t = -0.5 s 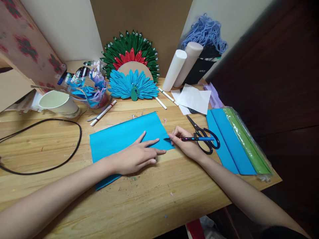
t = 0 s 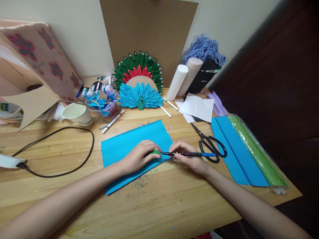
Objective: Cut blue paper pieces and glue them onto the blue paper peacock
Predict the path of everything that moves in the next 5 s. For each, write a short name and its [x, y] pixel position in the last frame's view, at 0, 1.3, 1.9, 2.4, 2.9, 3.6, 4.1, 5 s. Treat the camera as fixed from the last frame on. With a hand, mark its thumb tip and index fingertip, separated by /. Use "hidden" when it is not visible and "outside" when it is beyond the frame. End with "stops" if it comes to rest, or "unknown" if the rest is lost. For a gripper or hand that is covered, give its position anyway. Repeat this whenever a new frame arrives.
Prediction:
black marker with blue end and green cap: [185, 154] [121, 118] [117, 121] stops
white marker with brown band: [172, 105] [166, 103] [200, 129] [221, 144] [191, 150] [191, 156] [194, 149] [200, 150]
left hand: [162, 157]/[161, 157] [111, 129]/[114, 127] [173, 136]/[167, 136] [161, 148]/[164, 151] [171, 159]/[168, 140] stops
right hand: [173, 154]/[171, 153] [172, 105]/[172, 106] [187, 130]/[182, 133] [200, 136]/[196, 133] [175, 148]/[176, 147] [176, 156]/[176, 155] [178, 150]/[180, 149] [183, 152]/[186, 152]

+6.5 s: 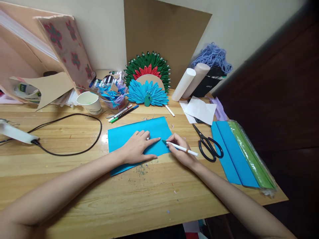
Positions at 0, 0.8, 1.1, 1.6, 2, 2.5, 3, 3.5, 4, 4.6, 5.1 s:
white marker with brown band: [180, 148] [185, 146] [181, 148] [188, 151] [192, 149] [175, 148] [173, 151] [178, 149] [177, 150] [181, 149] [169, 148]
left hand: [158, 158]/[161, 139] [158, 158]/[162, 139] [158, 158]/[161, 139] [157, 158]/[162, 139] [158, 158]/[162, 139] [152, 162]/[156, 139] [149, 163]/[154, 139] [149, 163]/[154, 138] [149, 163]/[154, 138] [150, 163]/[155, 138] [146, 161]/[150, 135]
right hand: [168, 144]/[168, 144] [171, 145]/[172, 146] [169, 145]/[168, 145] [173, 148]/[175, 150] [175, 146]/[176, 148] [161, 145]/[162, 146] [160, 148]/[161, 149] [163, 150]/[165, 153] [164, 147]/[165, 148] [164, 146]/[166, 148] [156, 145]/[156, 146]

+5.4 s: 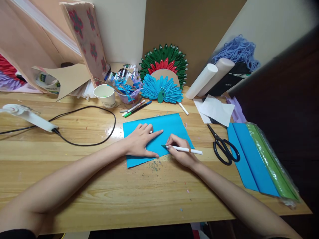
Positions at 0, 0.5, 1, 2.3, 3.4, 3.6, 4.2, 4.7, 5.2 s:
white marker with brown band: [183, 149] [188, 148] [186, 150] [182, 148] [191, 144] [176, 149] [176, 154] [179, 149] [181, 152]
left hand: [160, 158]/[164, 131] [159, 158]/[164, 131] [159, 158]/[164, 131] [149, 162]/[155, 136] [149, 163]/[153, 133] stops
right hand: [168, 146]/[170, 147] [172, 148]/[174, 151] [172, 145]/[173, 146] [169, 144]/[169, 144] [173, 141]/[173, 143] [162, 145]/[162, 145] [161, 151]/[161, 153] [164, 146]/[164, 148] [166, 149]/[167, 151]

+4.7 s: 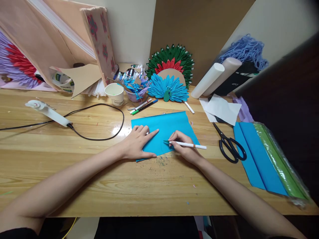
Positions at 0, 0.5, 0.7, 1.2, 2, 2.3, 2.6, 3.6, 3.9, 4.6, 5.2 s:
white marker with brown band: [185, 145] [188, 148] [189, 149] [182, 147] [190, 144] [188, 140] [175, 148] [179, 146] [177, 148] [178, 149] [177, 157]
left hand: [157, 158]/[160, 131] [158, 158]/[160, 130] [158, 158]/[160, 130] [157, 158]/[160, 131] [156, 158]/[159, 130] [148, 159]/[152, 132] stops
right hand: [171, 142]/[171, 144] [173, 145]/[174, 147] [175, 148]/[176, 151] [169, 142]/[168, 142] [174, 148]/[176, 149] [172, 137]/[172, 138] [161, 145]/[161, 145] [164, 144]/[165, 145] [164, 145]/[164, 145] [164, 146]/[165, 148] [163, 154]/[163, 155]

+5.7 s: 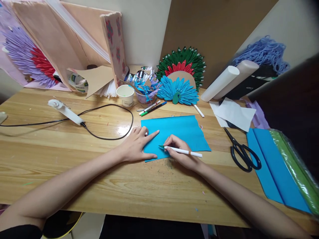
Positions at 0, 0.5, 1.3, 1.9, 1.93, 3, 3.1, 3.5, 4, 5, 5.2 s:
blue paper sheet: [173, 133] [174, 133] [203, 141] [196, 143] [196, 142] [184, 131] stops
white marker with brown band: [181, 151] [195, 149] [235, 131] [229, 135] [229, 135] [208, 148] [196, 147] [190, 148] [192, 153] [198, 151] [192, 148]
left hand: [157, 159]/[160, 131] [153, 146]/[153, 145] [168, 100]/[159, 114] [167, 102]/[153, 116] [166, 101]/[152, 116] [166, 157]/[167, 129] [166, 158]/[167, 129] [165, 151]/[166, 129] stops
right hand: [166, 147]/[167, 147] [181, 149]/[176, 141] [206, 127]/[208, 131] [202, 132]/[205, 137] [201, 131]/[204, 136] [195, 142]/[184, 139] [186, 142]/[177, 138] [177, 144]/[177, 144] [178, 152]/[178, 153] [181, 150]/[183, 152] [178, 143]/[177, 144]

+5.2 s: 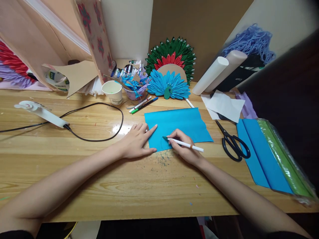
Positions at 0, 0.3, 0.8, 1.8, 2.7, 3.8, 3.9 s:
white marker with brown band: [184, 144] [183, 148] [184, 144] [189, 140] [177, 151] [179, 148] [177, 147]
right hand: [170, 140]/[169, 140] [168, 146]/[167, 146] [170, 140]/[168, 140] [172, 138]/[173, 140] [164, 151]/[163, 152] [165, 145]/[165, 146] [164, 142]/[164, 142]

